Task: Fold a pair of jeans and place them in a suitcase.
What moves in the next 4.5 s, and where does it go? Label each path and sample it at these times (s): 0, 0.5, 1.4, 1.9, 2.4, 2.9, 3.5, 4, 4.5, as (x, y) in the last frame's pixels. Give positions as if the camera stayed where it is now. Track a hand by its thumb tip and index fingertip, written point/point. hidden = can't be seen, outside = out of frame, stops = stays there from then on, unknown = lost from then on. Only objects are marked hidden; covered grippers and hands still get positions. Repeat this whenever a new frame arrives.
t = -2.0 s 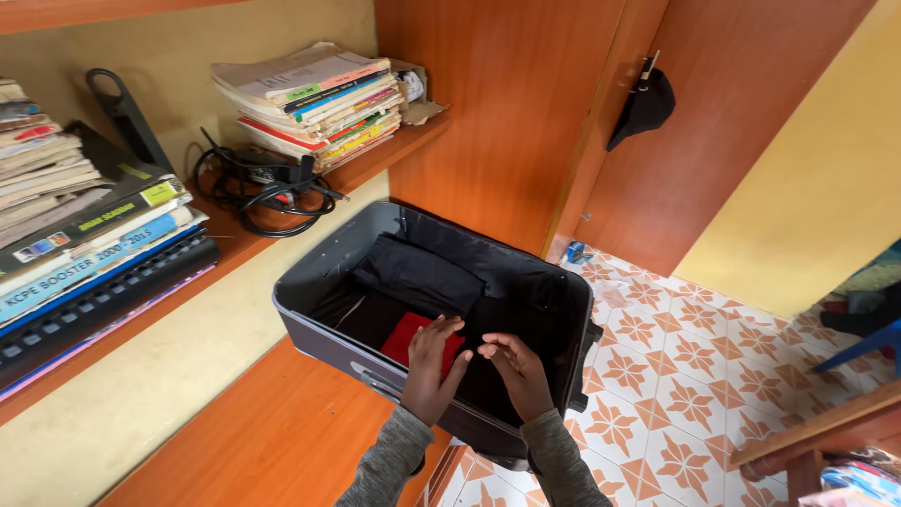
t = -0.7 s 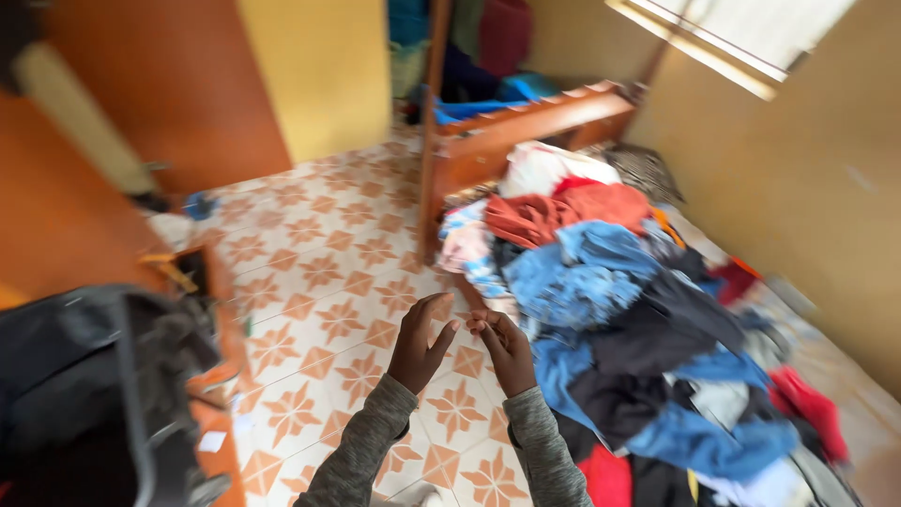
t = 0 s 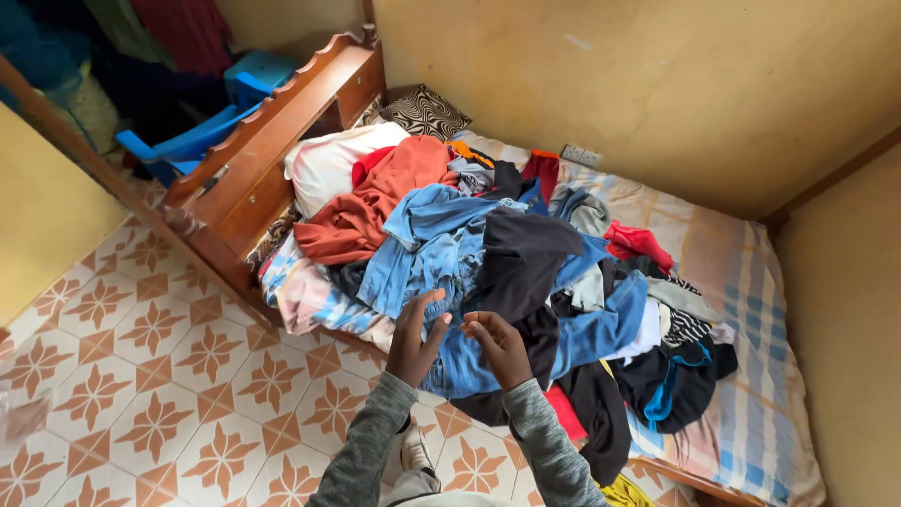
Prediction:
light blue jeans: (427, 268) (427, 268) (427, 268) (431, 149) (428, 138) (427, 191) (183, 360) outside outside
left hand: (447, 314)/(439, 292) (438, 250)/(432, 239) (429, 231)/(423, 225) (429, 238)/(422, 232) (432, 241)/(416, 214) (410, 289)/(416, 274) (270, 397)/(163, 416) outside outside
right hand: (474, 321)/(467, 314) (468, 274)/(464, 272) (440, 262)/(452, 248) (441, 230)/(442, 230) (442, 229)/(436, 227) (449, 248)/(438, 260) (271, 362)/(277, 354) outside outside

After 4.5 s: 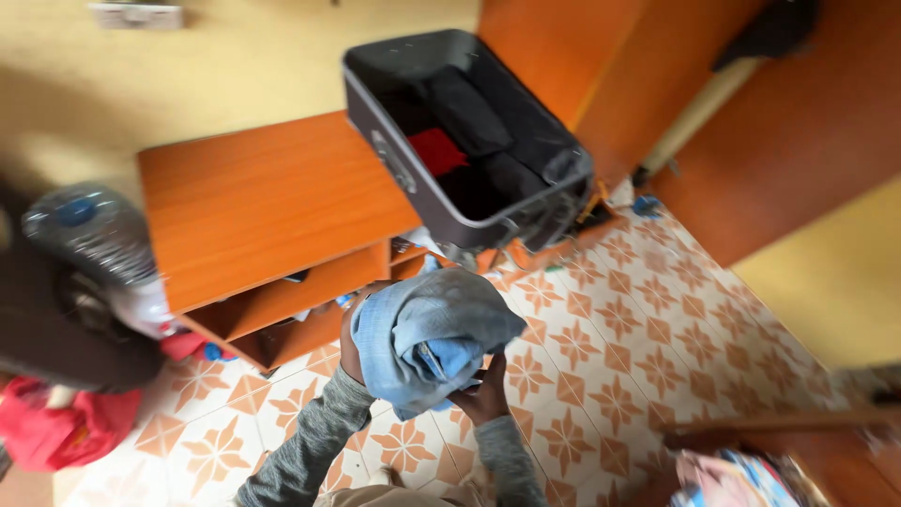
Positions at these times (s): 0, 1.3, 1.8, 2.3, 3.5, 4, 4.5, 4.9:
light blue jeans: (431, 338) (321, 147) (292, 176) (299, 198) stops
left hand: (403, 324)/(397, 295) (299, 147)/(272, 128) (223, 132)/(217, 111) (232, 67)/(228, 36) outside outside outside outside

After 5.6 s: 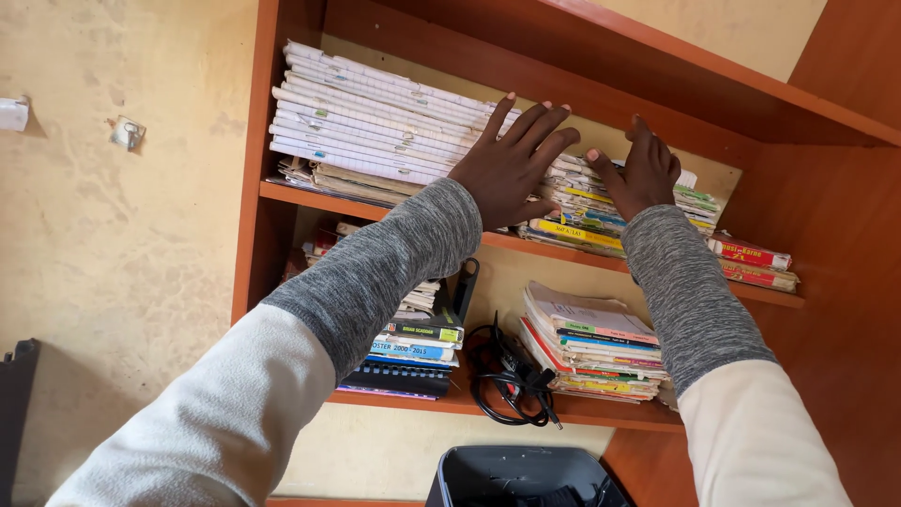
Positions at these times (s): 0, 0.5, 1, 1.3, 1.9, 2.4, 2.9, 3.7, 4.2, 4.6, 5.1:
left hand: (557, 211)/(570, 134) (557, 215)/(564, 140) (560, 213)/(570, 138) (558, 214)/(569, 137) (556, 217)/(566, 140) (542, 238)/(551, 158) (430, 413)/(424, 390) outside outside outside outside
right hand: (588, 156)/(639, 118) (600, 140)/(625, 127) (604, 127)/(634, 110) (607, 132)/(634, 118) (602, 142)/(638, 116) (617, 144)/(660, 112) (503, 411)/(510, 381) outside outside outside outside

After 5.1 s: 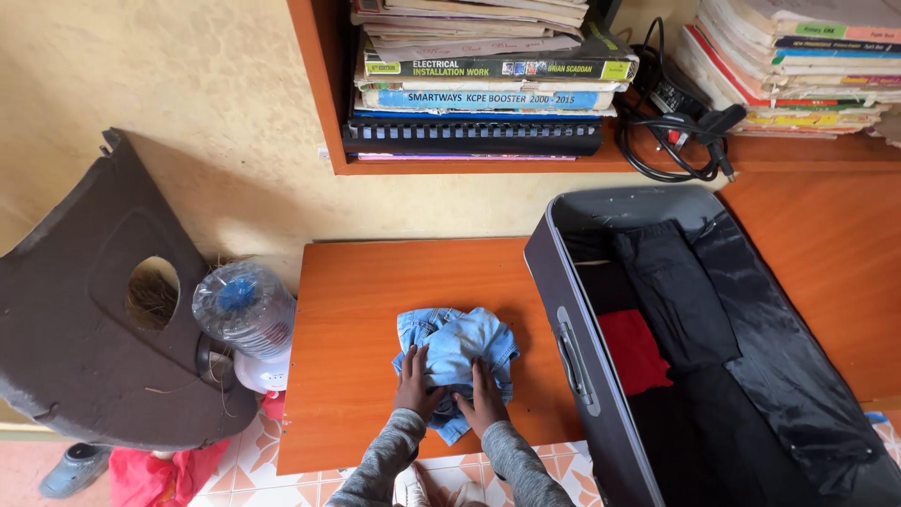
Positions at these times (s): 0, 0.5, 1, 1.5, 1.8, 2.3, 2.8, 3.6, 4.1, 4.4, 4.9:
light blue jeans: (455, 359) (466, 359) (467, 352) (471, 345) (456, 349) (462, 356) (479, 362) (450, 395) (413, 386) (421, 327) (438, 330)
left hand: (445, 388)/(424, 343) (453, 393)/(428, 348) (454, 374)/(456, 340) (471, 409)/(485, 374) (442, 388)/(406, 374) (435, 372)/(435, 374) (492, 400)/(482, 378) (380, 382)/(386, 365) (316, 301)/(324, 289) (326, 237)/(308, 223) (397, 410)/(380, 411)
right hand: (455, 394)/(476, 357) (472, 419)/(485, 376) (483, 405)/(484, 390) (524, 366)/(515, 369) (501, 393)/(498, 393) (483, 418)/(514, 382) (524, 363)/(529, 348) (526, 368)/(528, 338) (530, 326)/(532, 315) (515, 282)/(529, 269) (446, 408)/(461, 404)

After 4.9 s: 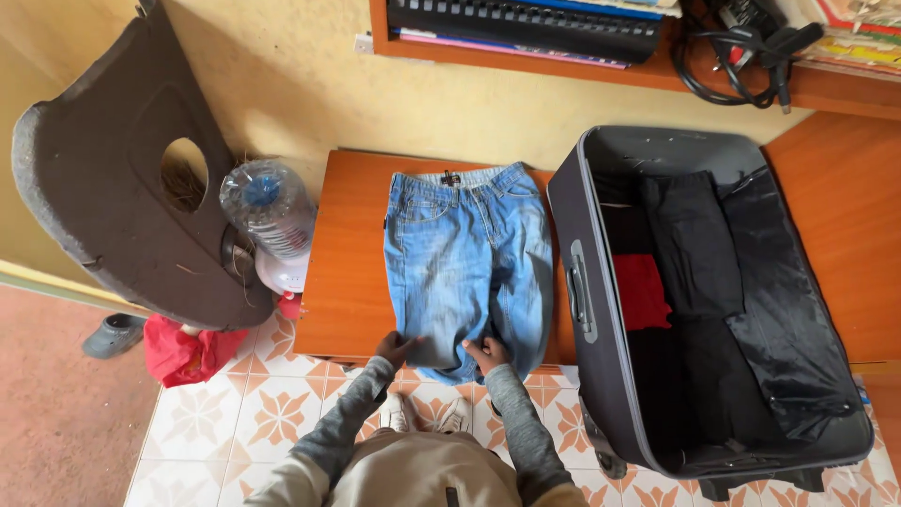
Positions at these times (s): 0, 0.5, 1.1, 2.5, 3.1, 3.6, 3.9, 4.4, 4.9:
light blue jeans: (469, 268) (467, 282) (467, 284) (458, 289) (453, 296) (451, 290) (458, 283) (441, 278) (428, 283)
left hand: (421, 336)/(403, 336) (427, 323)/(426, 301) (387, 345)/(384, 337) (490, 377)/(486, 369) (485, 365)/(480, 372) (466, 364)/(456, 361) (463, 327)/(446, 311) (382, 305)/(380, 299) (435, 336)/(433, 321)
right hand: (466, 342)/(480, 341) (493, 308)/(486, 306) (500, 361)/(515, 355) (526, 367)/(521, 373) (524, 368)/(513, 371) (530, 370)/(527, 377) (512, 361)/(526, 346) (485, 373)/(488, 360) (453, 353)/(464, 340)

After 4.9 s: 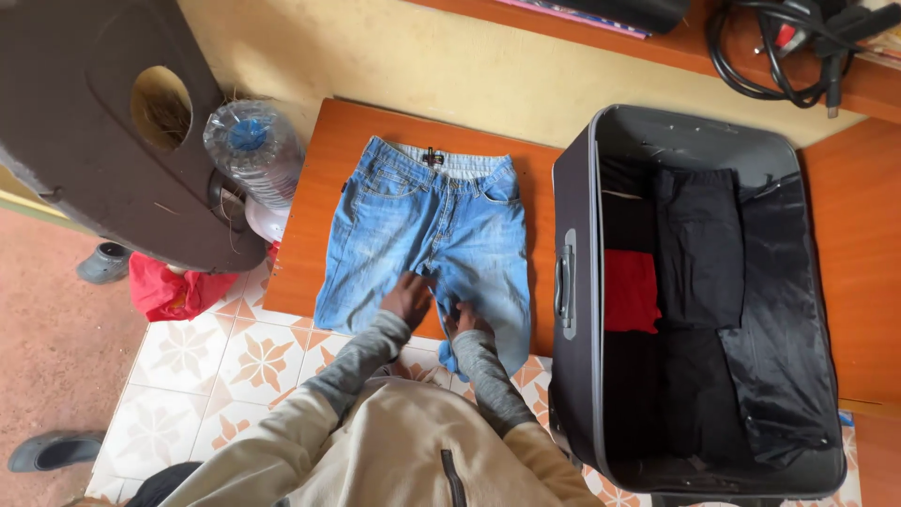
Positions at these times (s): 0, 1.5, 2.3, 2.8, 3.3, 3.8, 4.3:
light blue jeans: (429, 246) (428, 275) (429, 278) (431, 270) (444, 224) (436, 229) (436, 229)
left hand: (429, 301)/(428, 286) (422, 289)/(419, 303) (406, 260)/(404, 232) (385, 232)/(382, 224) (384, 157)/(377, 148) (403, 266)/(389, 226) (360, 282)/(353, 268)
right hand: (445, 320)/(459, 309) (511, 293)/(517, 310) (503, 282)/(514, 264) (505, 271)/(517, 269) (520, 198)/(538, 183) (471, 279)/(499, 252) (473, 283)/(502, 256)

